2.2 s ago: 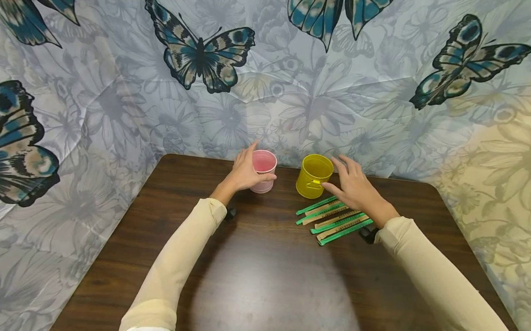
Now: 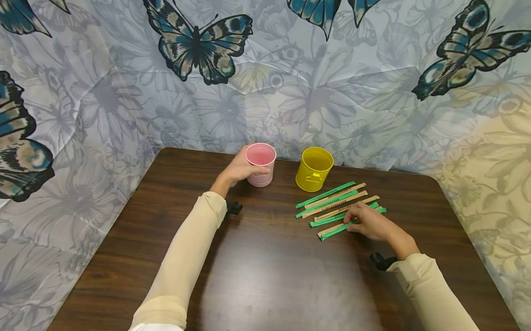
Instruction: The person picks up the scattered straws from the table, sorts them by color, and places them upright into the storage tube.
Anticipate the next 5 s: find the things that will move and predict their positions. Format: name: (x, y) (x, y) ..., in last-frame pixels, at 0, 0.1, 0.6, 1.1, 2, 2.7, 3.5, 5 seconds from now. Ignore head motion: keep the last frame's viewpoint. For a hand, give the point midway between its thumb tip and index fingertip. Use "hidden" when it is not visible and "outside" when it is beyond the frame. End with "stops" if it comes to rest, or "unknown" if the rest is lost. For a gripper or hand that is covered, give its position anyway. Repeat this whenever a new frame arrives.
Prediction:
green wrapped straw: (354, 224) (355, 225) (354, 225) (351, 221) (330, 192) (301, 164) (267, 137) (247, 156)
right hand: (354, 228) (354, 228) (354, 229) (356, 226) (334, 196) (303, 163) (271, 137) (271, 157)

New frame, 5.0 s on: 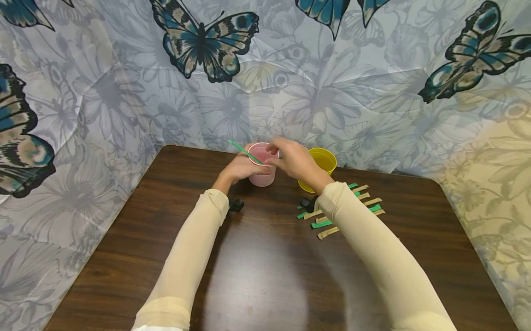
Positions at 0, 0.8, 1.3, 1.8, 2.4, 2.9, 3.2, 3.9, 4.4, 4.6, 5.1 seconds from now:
green wrapped straw: (330, 222) (330, 222) (330, 222) (330, 222) (348, 221) (349, 213) (340, 208) (311, 183) (290, 153) (283, 145) (269, 135)
right hand: (274, 157) (311, 181) (327, 207) (340, 222) (342, 224) (338, 212) (331, 206) (308, 182) (291, 152) (286, 143) (273, 132)

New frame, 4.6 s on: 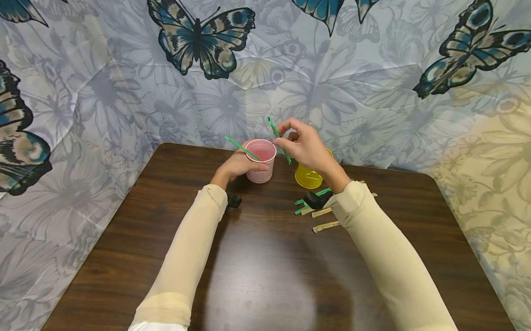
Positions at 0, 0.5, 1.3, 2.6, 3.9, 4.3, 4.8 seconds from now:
green wrapped straw: (280, 141) (266, 131) (260, 145) (248, 155) stops
green wrapped straw: (319, 203) (319, 203) (319, 203) (319, 203) (329, 203) stops
right hand: (283, 139) (270, 129) (263, 143) (302, 188) (333, 202) stops

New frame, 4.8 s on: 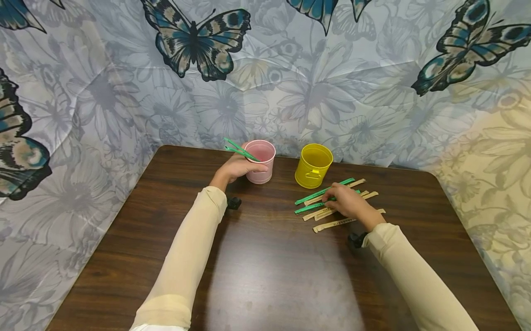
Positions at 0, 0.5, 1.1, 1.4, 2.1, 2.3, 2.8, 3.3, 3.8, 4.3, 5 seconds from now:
green wrapped straw: (328, 203) (323, 203) (315, 192) (310, 180) (284, 144) (278, 132) (261, 132) (256, 143) (246, 153) stops
right hand: (332, 205) (329, 204) (319, 193) (314, 182) (290, 145) (284, 135) (267, 134) (264, 145) (265, 145) (272, 158) (305, 190)

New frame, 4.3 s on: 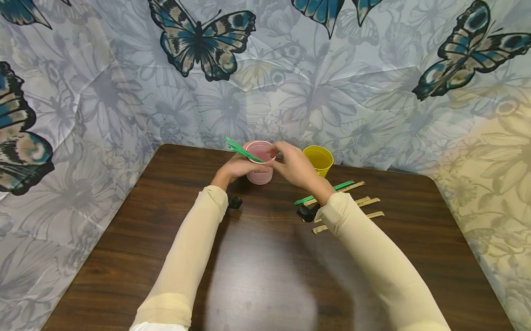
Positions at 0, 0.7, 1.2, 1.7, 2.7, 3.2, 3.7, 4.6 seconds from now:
green wrapped straw: (324, 192) (324, 192) (324, 192) (324, 193) (328, 197) (330, 195) (316, 184) (287, 136)
right hand: (274, 159) (306, 191) (322, 201) (333, 194) (334, 198) (335, 196) (322, 188) (294, 144)

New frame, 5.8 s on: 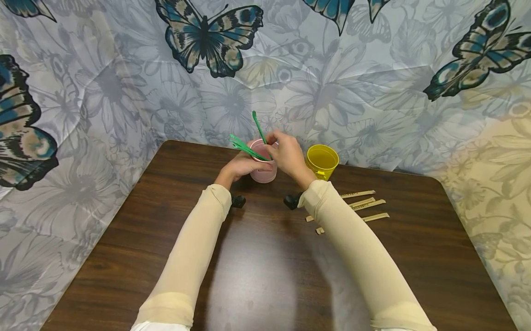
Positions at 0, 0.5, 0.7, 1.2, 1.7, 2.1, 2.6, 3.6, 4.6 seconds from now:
green wrapped straw: (262, 135) (261, 141) (255, 144) stops
brown paper-wrapped straw: (367, 219) (367, 219) (367, 219) (367, 219) (367, 219) (367, 219) (367, 219) (368, 229) (373, 227)
left hand: (275, 153) (278, 156) (281, 159) (278, 156) (267, 160) (258, 170) (278, 183) (320, 161) (332, 156)
right hand: (272, 144) (271, 146) (273, 149) (286, 174) (308, 195) (333, 208) (347, 218) (352, 221) (353, 229)

